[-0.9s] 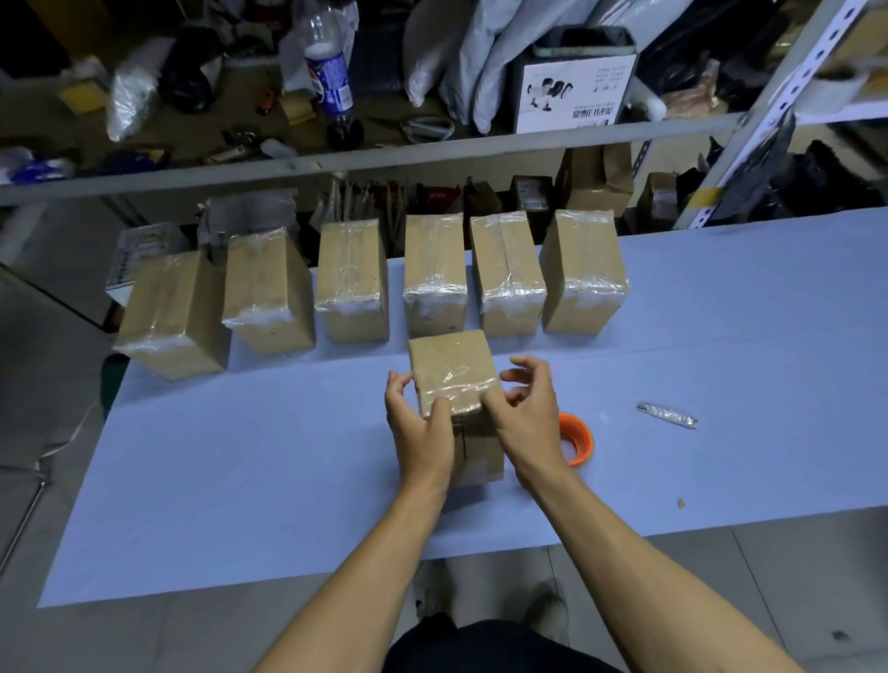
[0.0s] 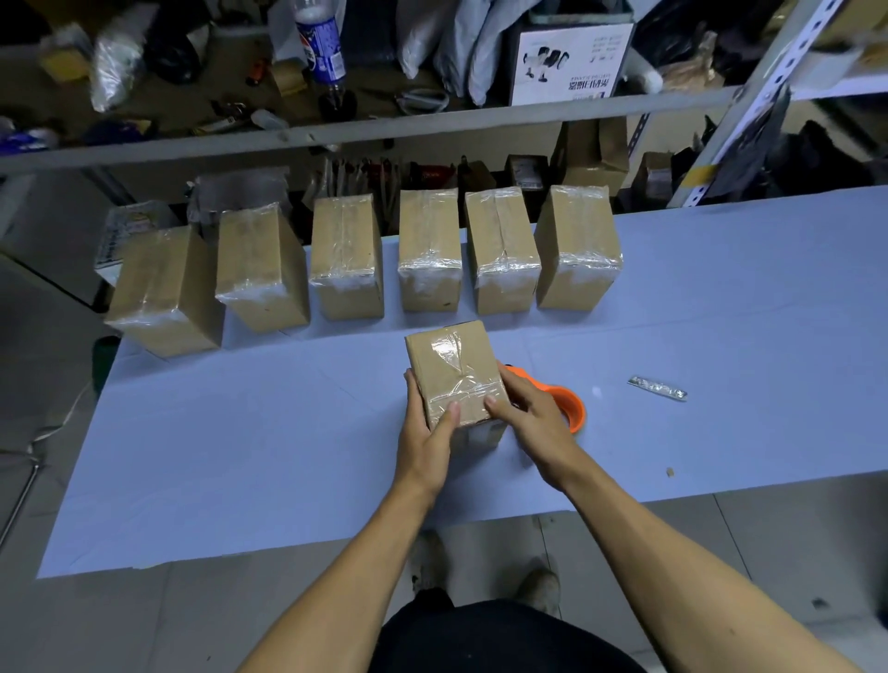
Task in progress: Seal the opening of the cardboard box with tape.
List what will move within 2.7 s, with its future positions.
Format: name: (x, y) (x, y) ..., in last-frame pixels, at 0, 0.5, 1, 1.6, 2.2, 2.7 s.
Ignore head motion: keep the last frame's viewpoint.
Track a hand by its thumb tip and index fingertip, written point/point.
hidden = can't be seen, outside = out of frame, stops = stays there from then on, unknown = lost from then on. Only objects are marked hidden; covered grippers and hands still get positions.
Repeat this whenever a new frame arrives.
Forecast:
taped brown cardboard box: (457, 380) (448, 439) (462, 356) (668, 285) (685, 252) (666, 222)
left hand: (458, 404)/(418, 367) (442, 418)/(436, 390) (454, 335)/(450, 318) (666, 256)/(655, 243) (683, 232)/(660, 227) (667, 203)/(644, 198)
right hand: (486, 401)/(479, 364) (464, 387)/(459, 391) (479, 332)/(491, 307) (703, 262)/(689, 242) (707, 233)/(700, 230) (680, 208)/(682, 206)

